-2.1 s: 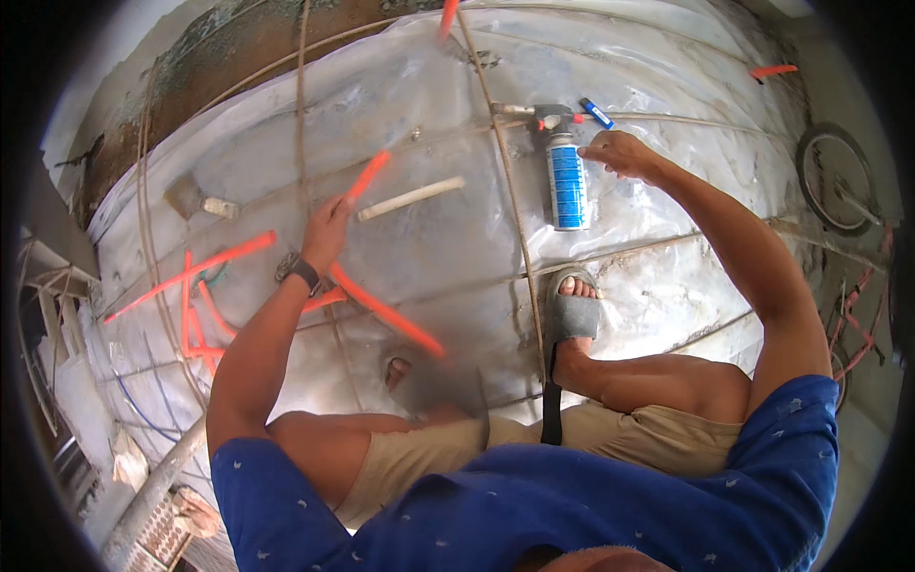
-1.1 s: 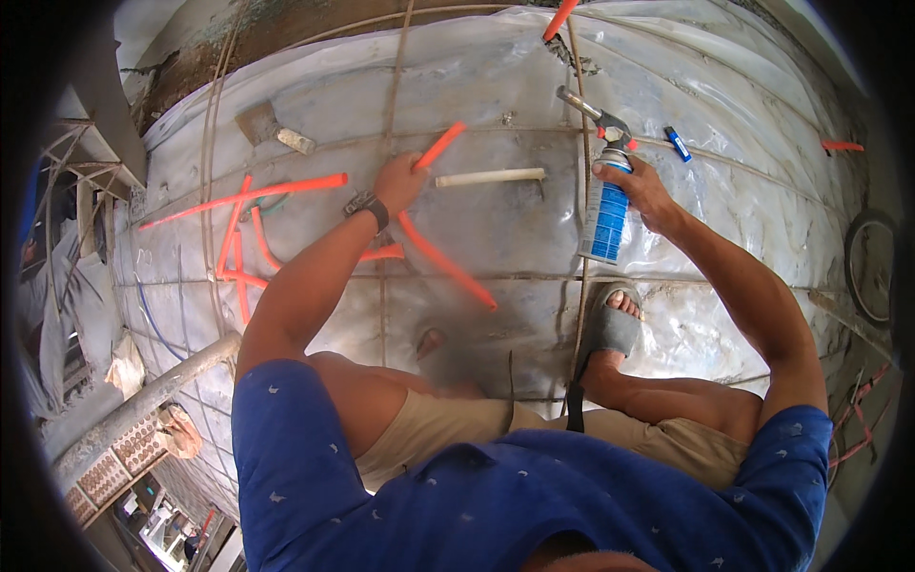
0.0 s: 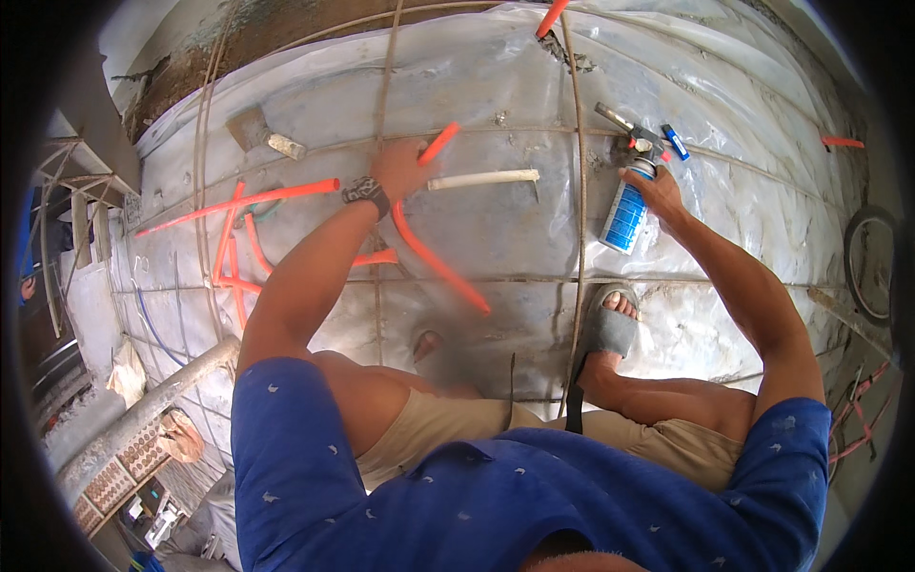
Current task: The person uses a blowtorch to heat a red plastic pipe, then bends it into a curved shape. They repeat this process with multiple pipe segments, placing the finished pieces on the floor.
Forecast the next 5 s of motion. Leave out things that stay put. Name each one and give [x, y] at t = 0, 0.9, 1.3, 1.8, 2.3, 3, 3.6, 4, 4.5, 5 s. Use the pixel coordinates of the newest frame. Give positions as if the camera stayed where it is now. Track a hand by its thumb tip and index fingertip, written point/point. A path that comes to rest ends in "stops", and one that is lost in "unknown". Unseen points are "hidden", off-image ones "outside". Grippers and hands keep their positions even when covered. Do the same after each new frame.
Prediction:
blowtorch with blue and white gas canister: [632, 196] [633, 190] [633, 190] [630, 191] [574, 132] [110, 386] [162, 398] [173, 369] [177, 365] [178, 359]
bent red-orange plastic pipe: [403, 229] [464, 250] [397, 226] [392, 216] stops
small blue lighter: [676, 142] [676, 142] [676, 142] [676, 142] [676, 142] [662, 134] [606, 79] [301, 90] [104, 205] [100, 220]
left hand: [430, 166]/[419, 154] [526, 161]/[517, 159] [441, 152]/[438, 143] [428, 136]/[417, 127] [576, 93]/[555, 74] unknown
right hand: [621, 169]/[639, 171] [504, 127]/[532, 136] [671, 107]/[683, 126] [622, 170]/[629, 180] [520, 143]/[572, 111] [652, 138]/[660, 125] [597, 65]/[589, 62] [294, 54]/[298, 81] [130, 115]/[157, 169] [128, 127]/[139, 182]

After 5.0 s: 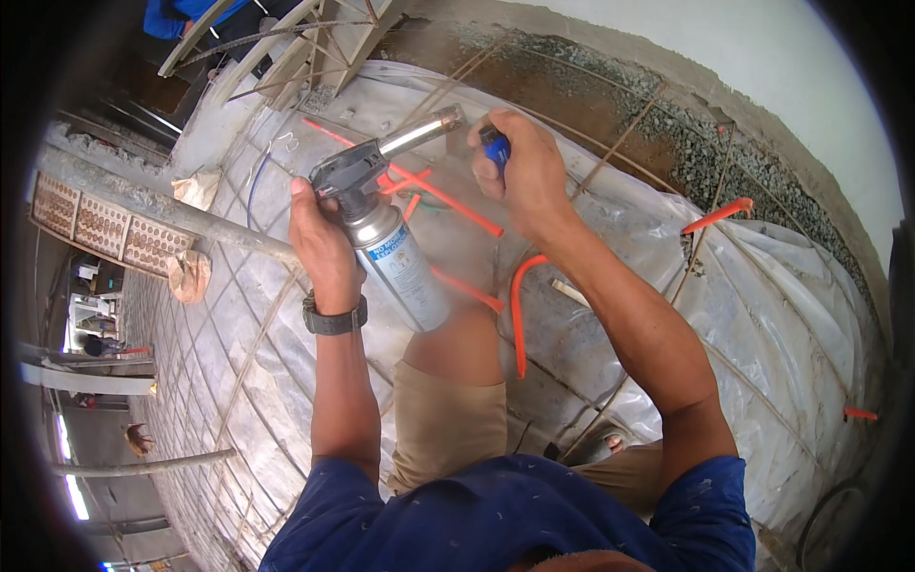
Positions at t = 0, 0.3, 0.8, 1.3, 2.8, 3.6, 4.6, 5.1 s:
blowtorch with blue and white gas canister: [377, 232] [379, 232] [379, 235] [370, 235] [506, 201] [568, 192] [630, 224] [652, 206]
small blue lighter: [495, 147] [490, 143] [484, 145] [540, 186] hidden hidden hidden hidden
left hand: [293, 180]/[348, 167] [294, 181]/[347, 170] [288, 184]/[345, 170] [278, 196]/[326, 186] [435, 122]/[474, 149] [565, 212]/[555, 160] [607, 235]/[594, 176] [605, 293]/[727, 189]
right hand: [501, 109]/[475, 137] [493, 108]/[469, 128] [484, 108]/[461, 129] [542, 154]/[531, 178] [542, 245]/[549, 202] [570, 248]/[564, 198] [626, 199]/[631, 182] [652, 171]/[660, 168]

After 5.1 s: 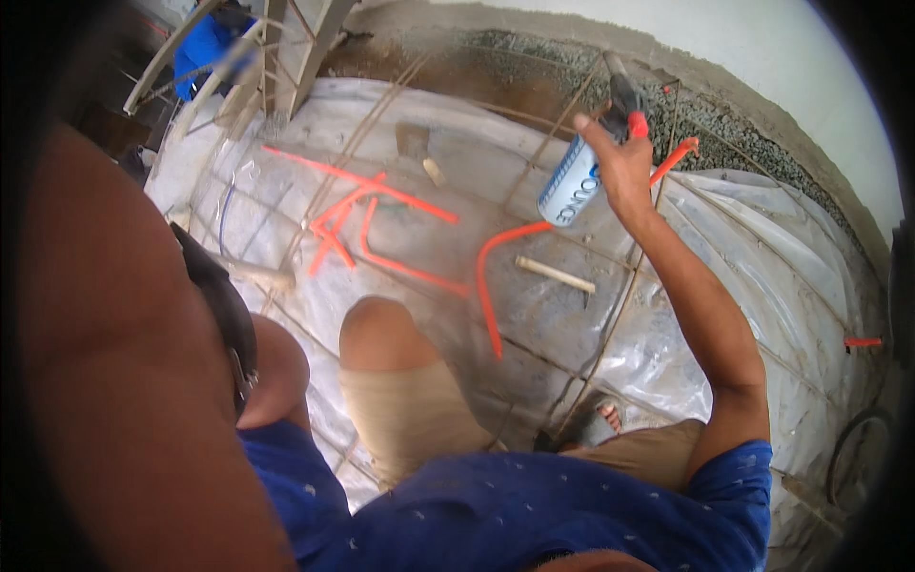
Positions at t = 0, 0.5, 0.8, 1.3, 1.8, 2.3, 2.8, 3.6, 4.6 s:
blowtorch with blue and white gas canister: [589, 157] [597, 181] [609, 160] [641, 191] [665, 260] [677, 245] [650, 256] [630, 268] [630, 258]
bent red-orange plastic pipe: [480, 265] [480, 265] [480, 265] [480, 265] [476, 268] [448, 186] [448, 150] [443, 155] [449, 168]
left hand: [468, 171]/[512, 26] [415, 118]/[414, 44] [386, 121]/[379, 51] [499, 246]/[493, 239] [503, 242]/[502, 231] [491, 139]/[481, 158] [453, 99]/[449, 135] [449, 105]/[450, 141] [463, 101]/[469, 139]
right hand: [580, 123]/[591, 121] [580, 169]/[595, 163] [591, 139]/[605, 135] [620, 167]/[637, 149] [656, 258]/[669, 225] [669, 225]/[676, 225] [619, 283]/[630, 260] [599, 291]/[600, 253] [610, 257]/[613, 236]

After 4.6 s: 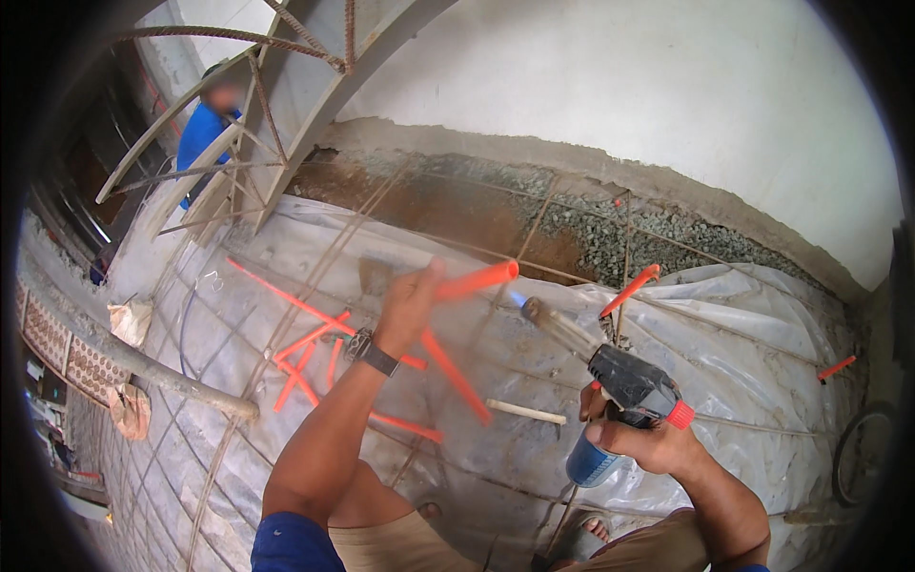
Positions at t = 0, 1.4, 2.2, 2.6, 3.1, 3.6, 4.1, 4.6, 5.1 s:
blowtorch with blue and white gas canister: [612, 419] [612, 397] [597, 419] [595, 403] [592, 406] [603, 395] [597, 400] [597, 408] [612, 389]
bent red-orange plastic pipe: [426, 335] [445, 349] [444, 377] [444, 367] [443, 368] [442, 366] [443, 367] [444, 366] [487, 327]
left hand: [437, 260]/[442, 297] [516, 314]/[503, 296] [519, 316]/[499, 298] [515, 308]/[495, 294] [514, 308]/[493, 293] [511, 311]/[490, 296] [515, 313]/[496, 295] [520, 313]/[500, 294] [515, 306]/[514, 294]
right hand: [593, 422]/[594, 401] [598, 389]/[596, 384] [586, 398]/[584, 395] [587, 382]/[586, 379] [579, 390]/[578, 385] [601, 373]/[598, 369] [589, 376]/[587, 370] [588, 387]/[586, 383] [613, 363]/[606, 360]

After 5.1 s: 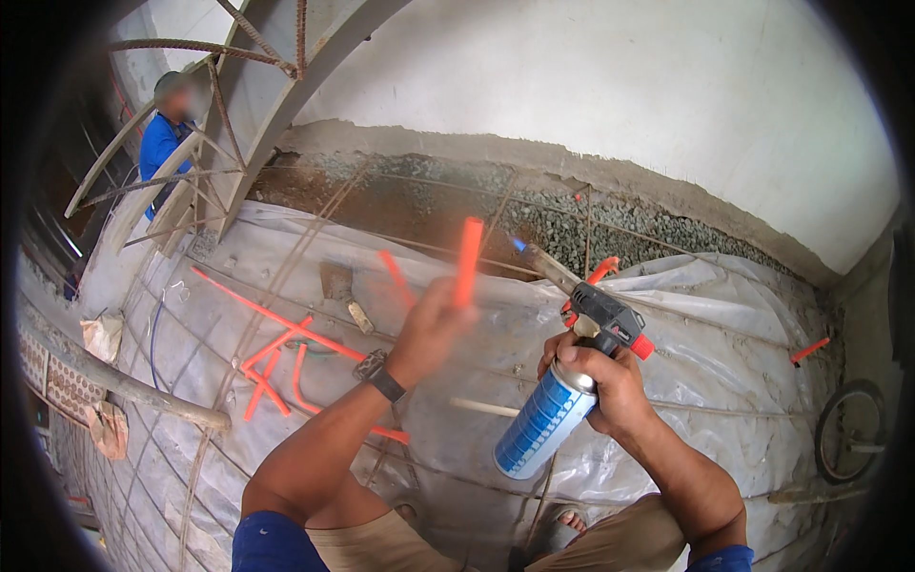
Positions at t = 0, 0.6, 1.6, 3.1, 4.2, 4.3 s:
blowtorch with blue and white gas canister: [568, 383] [568, 390] [559, 405] [551, 408] [564, 392] [561, 405]
bent red-orange plastic pipe: [436, 326] [439, 335] [435, 313] [438, 348] [449, 345] [450, 347]
left hand: [467, 303]/[467, 292] [431, 282]/[456, 304] [449, 289]/[455, 289] [435, 283]/[450, 307] [442, 283]/[457, 304] [449, 288]/[462, 303]
right hand: [567, 357]/[561, 354] [565, 369]/[560, 371] [547, 394]/[545, 387] [546, 380]/[541, 376] [558, 366]/[554, 360] [548, 385]/[545, 377]

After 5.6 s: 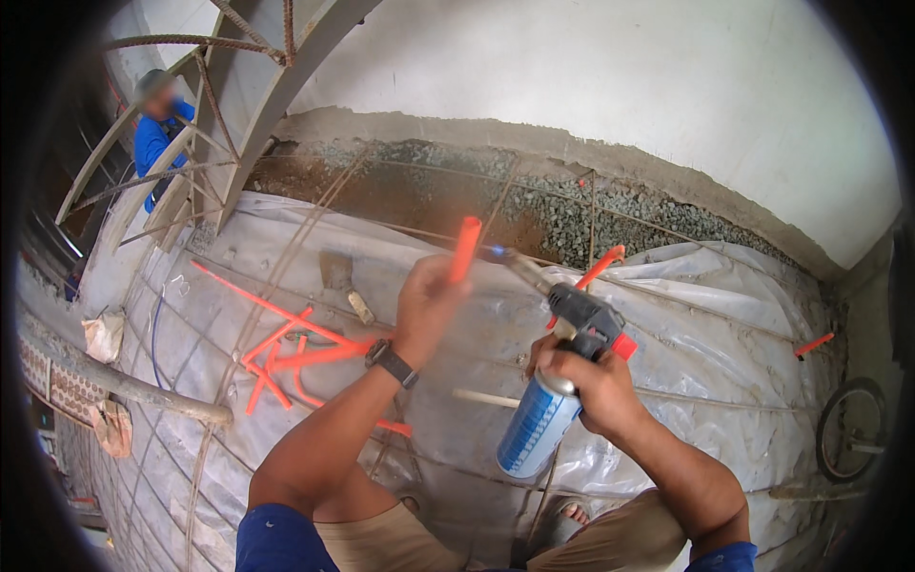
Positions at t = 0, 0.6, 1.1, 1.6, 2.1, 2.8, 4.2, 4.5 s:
blowtorch with blue and white gas canister: [555, 386] [562, 384] [564, 401] [570, 387] [565, 402] [584, 385] [565, 403] [571, 403]
bent red-orange plastic pipe: [399, 336] [387, 349] [403, 331] [428, 340] [418, 350] [411, 363] stops
left hand: [465, 283]/[453, 266] [466, 290]/[452, 271] [465, 291]/[457, 270] [418, 263]/[446, 276] [418, 265]/[443, 304] [427, 282]/[410, 334] [429, 276]/[425, 330] [433, 279]/[437, 327]
right hand: [545, 361]/[540, 351] [553, 364]/[549, 361] [557, 377]/[551, 367] [566, 366]/[560, 362] [559, 386]/[552, 376] [582, 375]/[569, 363] [555, 394]/[547, 379] [560, 387]/[555, 377]

